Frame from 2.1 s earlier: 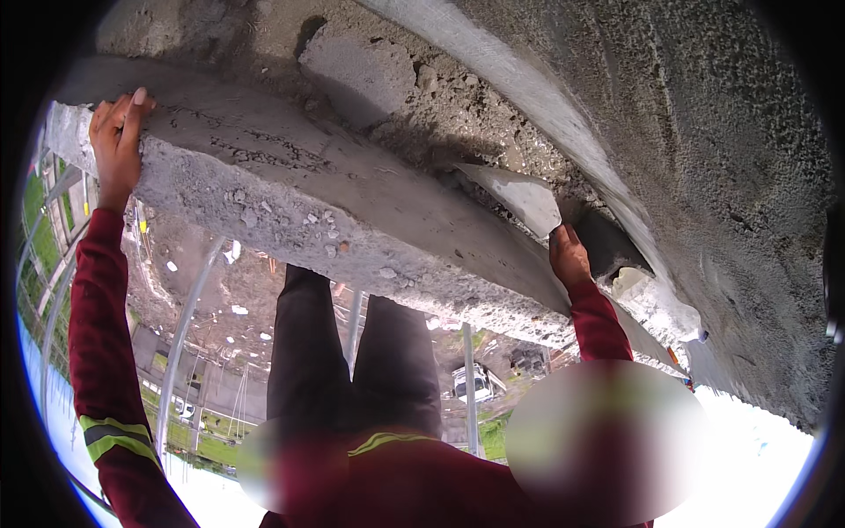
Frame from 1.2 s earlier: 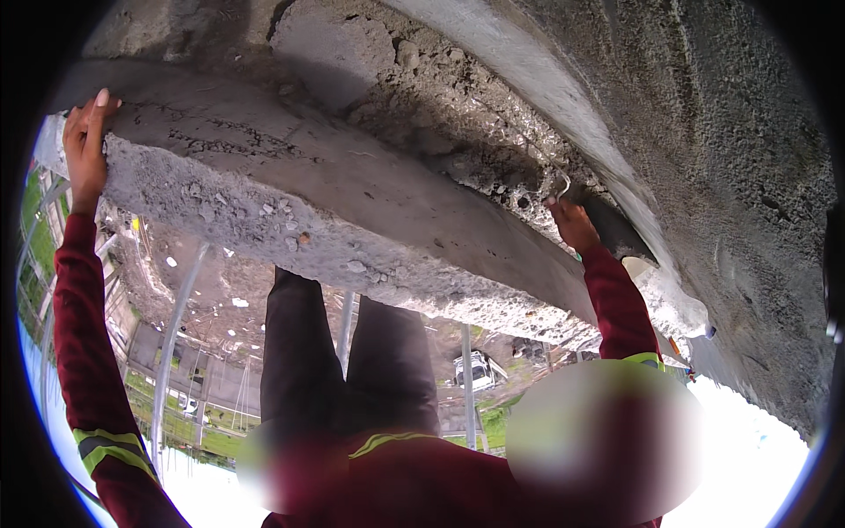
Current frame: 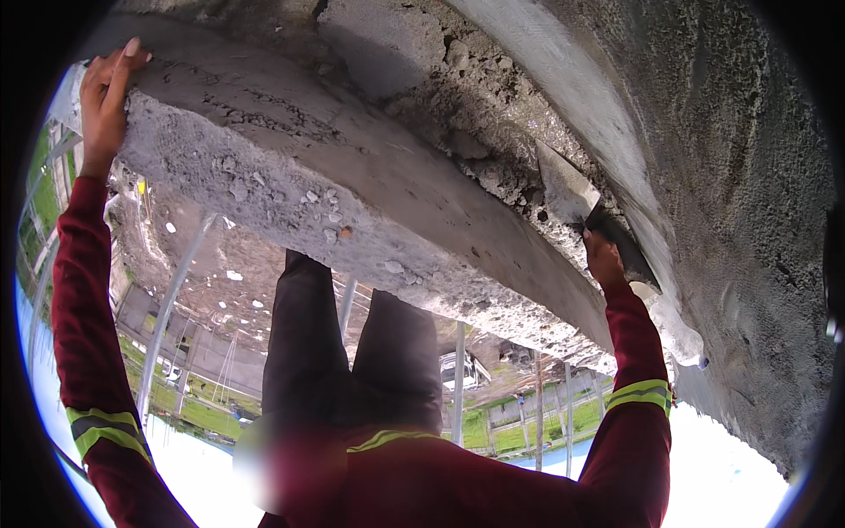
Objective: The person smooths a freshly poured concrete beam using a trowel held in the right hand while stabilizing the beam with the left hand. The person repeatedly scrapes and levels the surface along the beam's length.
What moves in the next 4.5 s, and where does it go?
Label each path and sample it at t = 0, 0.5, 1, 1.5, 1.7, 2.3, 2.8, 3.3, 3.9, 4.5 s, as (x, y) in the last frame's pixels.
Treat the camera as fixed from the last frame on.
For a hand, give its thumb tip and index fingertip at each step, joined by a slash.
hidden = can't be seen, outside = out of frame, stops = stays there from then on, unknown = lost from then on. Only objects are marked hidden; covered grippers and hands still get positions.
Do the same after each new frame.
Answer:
green-handled trowel: (570, 193) (583, 197) (537, 156) (482, 113) (490, 114) (567, 171) (555, 351) (434, 382) (600, 234) (543, 155)
crumbly mortar clump: (488, 156) (488, 156) (488, 156) (457, 120) (460, 119) (520, 160) (563, 313) hidden hidden hidden
left hand: (127, 62)/(141, 39) (134, 38)/(129, 84) unknown
right hand: (585, 235)/(591, 241) (596, 242)/(602, 249) (542, 210)/(547, 221) (510, 163)/(514, 164) (517, 160)/(528, 166) (576, 230)/(571, 234) (521, 392)/(500, 377) (428, 388)/(418, 393) (597, 308)/(600, 307) (561, 201)/(574, 215)

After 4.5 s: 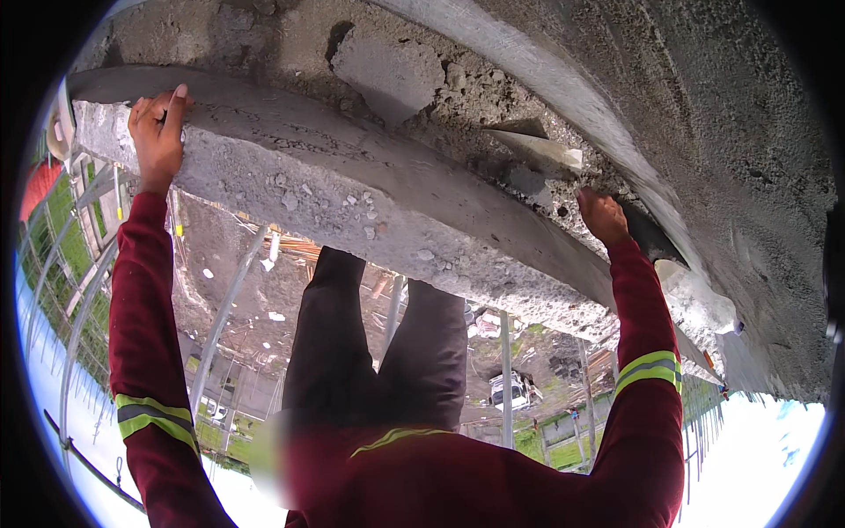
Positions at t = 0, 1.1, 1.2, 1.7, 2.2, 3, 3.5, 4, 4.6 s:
green-handled trowel: (552, 154) (537, 165) (520, 148) (547, 157) (584, 339) (501, 391) (638, 271) (565, 163) (534, 169)
oblong mortar chunk: (527, 181) (505, 165) (490, 149) (522, 151) (599, 314) hidden hidden hidden hidden
left hand: (180, 93)/(182, 104) (175, 96)/(177, 97) (176, 96)/(180, 98) (182, 90)/(185, 106) (174, 64)/(176, 79) (178, 58)/(173, 67) (183, 83)/(184, 91) (184, 91)/(183, 105) (194, 90)/(187, 103)
right hand: (576, 195)/(591, 206) (559, 196)/(567, 204) (540, 179)/(552, 189) (578, 206)/(589, 219) (558, 383)/(539, 391) (479, 409)/(466, 411) (623, 323)/(631, 313) (585, 212)/(589, 202) (560, 203)/(559, 223)

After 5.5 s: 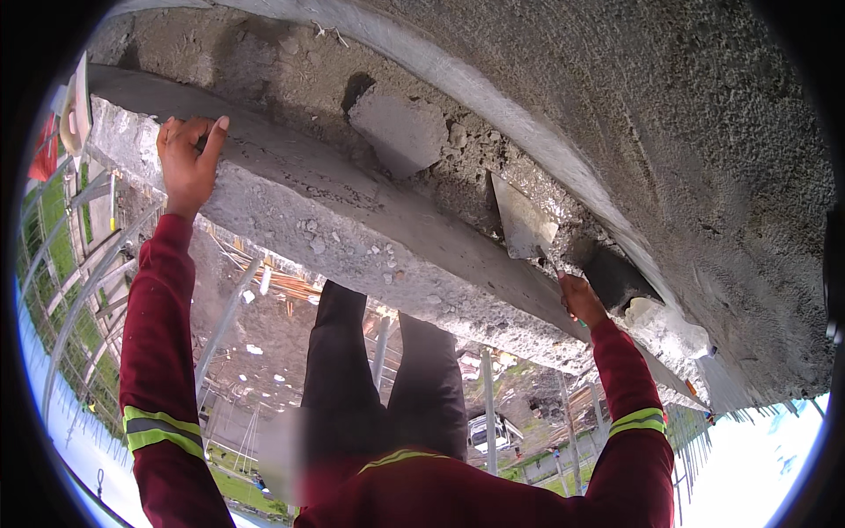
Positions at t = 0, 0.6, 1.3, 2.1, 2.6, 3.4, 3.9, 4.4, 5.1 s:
green-handled trowel: (527, 227) (535, 229) (481, 107) (488, 69) (465, 108) (466, 104) (478, 74) (526, 93) (515, 64)
left hand: (218, 119)/(208, 134) (223, 120)/(212, 132) (229, 118)/(216, 132) (243, 115)/(228, 123) (238, 116)/(224, 135) (236, 116)/(226, 135) (233, 123)/(225, 140) stops
right hand: (561, 276)/(566, 298) (558, 270)/(566, 291) (505, 174)/(517, 169) (490, 146)/(506, 148) (492, 155)/(514, 164) (496, 155)/(515, 162) (506, 155)/(516, 166) (519, 168)/(522, 181) (518, 158)/(515, 164)

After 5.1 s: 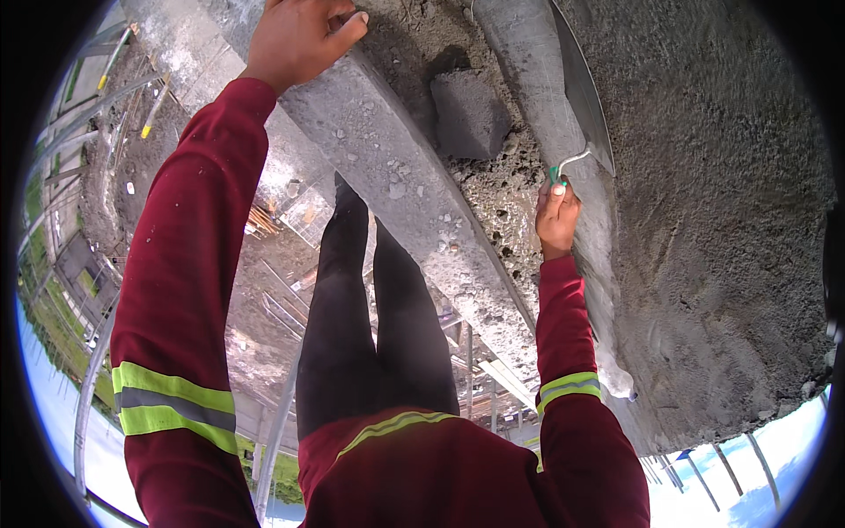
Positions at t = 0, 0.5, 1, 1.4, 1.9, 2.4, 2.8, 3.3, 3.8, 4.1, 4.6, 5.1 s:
green-handled trowel: (589, 116) (535, 138) (558, 114) (564, 115) (549, 225) (510, 136) (459, 91) (458, 107) (569, 117) (649, 61) outside (77, 261)
broad flat mortar slab: (470, 115) (470, 115) (470, 115) (470, 115) (470, 115) (466, 110) (424, 89) (431, 73) (510, 61) outside outside (148, 363)
left hand: (360, 25)/(332, 34) (363, 23)/(343, 24) (357, 25)/(334, 31) (353, 30)/(333, 31) (361, 22)/(341, 21) (354, 21)/(338, 24) (357, 22)/(342, 24) (358, 26)/(340, 35) (384, 30)/(370, 32) (416, 25)/(404, 21) (429, 158)/(375, 103) (401, 95)/(381, 100)
right hand: (554, 188)/(543, 189) (538, 190)/(540, 202) (540, 187)/(532, 203) (542, 191)/(535, 211) (556, 292)/(545, 305) (520, 185)/(520, 213) (483, 136)/(491, 164) (492, 138)/(499, 168) (605, 178)/(605, 219) (711, 160)/(696, 213) outside (130, 278)/(134, 259)

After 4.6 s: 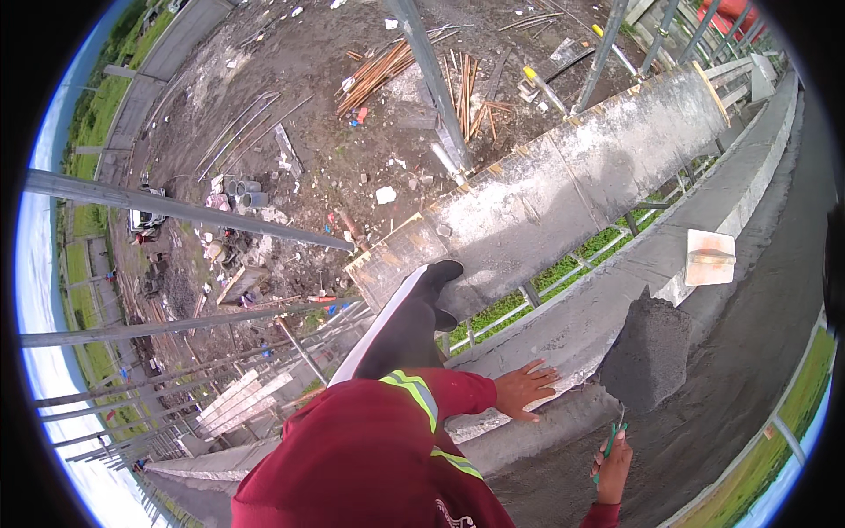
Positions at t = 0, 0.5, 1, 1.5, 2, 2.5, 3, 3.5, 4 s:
green-handled trowel: (634, 385) (571, 165) (554, 430) (600, 417) (600, 373) (514, 405) (505, 409) (526, 406) (528, 438)
broad flat mortar slab: (646, 354) (417, 159) hidden hidden hidden hidden hidden hidden hidden
left hand: (535, 419)/(553, 390) (553, 396)/(543, 370) (583, 350)/(562, 326) (584, 349)/(560, 324) (585, 350)/(561, 325) (586, 349)/(562, 324) stops
right hand: (625, 430)/(605, 450) (537, 261)/(544, 265) (505, 449)/(514, 448) (562, 422)/(562, 417) (562, 392)/(552, 390) (480, 424)/(474, 424) (472, 427)/(462, 428) (484, 429)/(476, 427) (494, 436)/(489, 431)

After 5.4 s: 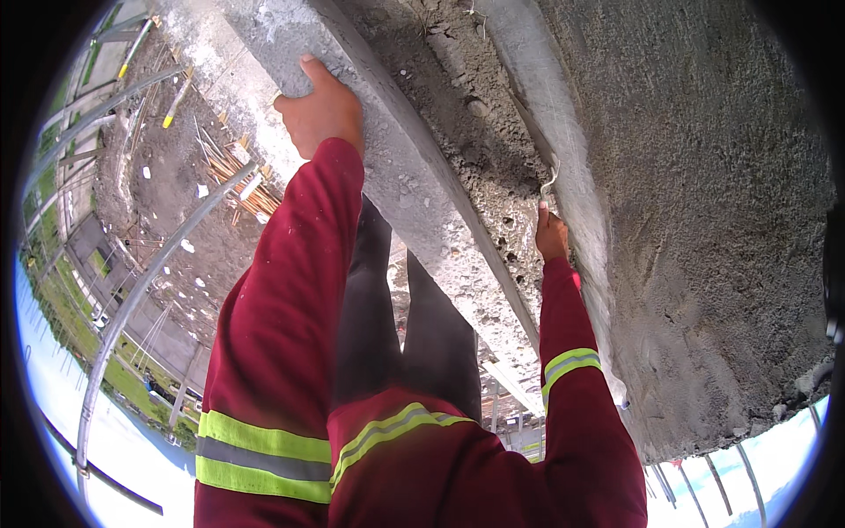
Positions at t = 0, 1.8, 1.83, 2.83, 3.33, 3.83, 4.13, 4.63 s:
green-handled trowel: (541, 148) (575, 152) (559, 145) (558, 159) (551, 187) (561, 224) (570, 268) (552, 241)
right hand: (543, 198)/(545, 217) (552, 203)/(544, 209) (550, 202)/(545, 214) (553, 224)/(545, 242) (542, 228)/(535, 246) (550, 268)/(547, 284) (548, 306)/(548, 311) (537, 296)/(539, 297)

